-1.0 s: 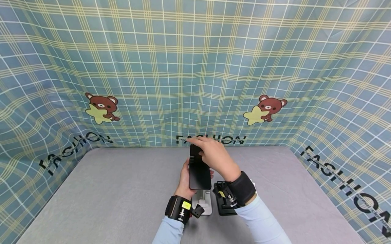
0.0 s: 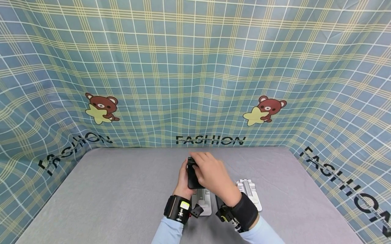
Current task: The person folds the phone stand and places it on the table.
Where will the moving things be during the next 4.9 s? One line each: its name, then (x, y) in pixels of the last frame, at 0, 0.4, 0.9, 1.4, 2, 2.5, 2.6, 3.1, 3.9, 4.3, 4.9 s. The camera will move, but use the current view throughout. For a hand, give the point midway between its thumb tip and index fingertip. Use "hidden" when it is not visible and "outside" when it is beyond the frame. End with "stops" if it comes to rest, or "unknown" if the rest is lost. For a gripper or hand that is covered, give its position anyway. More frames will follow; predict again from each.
black folding phone stand: (194, 174) (194, 170) (195, 170) (196, 171) (195, 170) (197, 170) (197, 170) (196, 170) (195, 169) (184, 178) (177, 194)
left hand: (193, 159) (193, 158) (195, 159) (196, 160) (193, 158) (193, 158) (193, 158) (188, 158) (186, 168) (176, 176) (171, 187)
right hand: (192, 160) (192, 175) (194, 180) (194, 182) (194, 179) (203, 158) (206, 157) (204, 163) (203, 165) (191, 176) (185, 192)

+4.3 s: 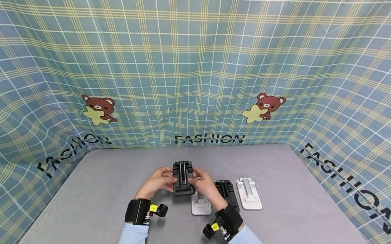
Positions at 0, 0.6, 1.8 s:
black folding phone stand: (183, 178) (177, 194) (177, 200)
left hand: (175, 176) (171, 187) (171, 194)
right hand: (190, 175) (184, 192) (184, 202)

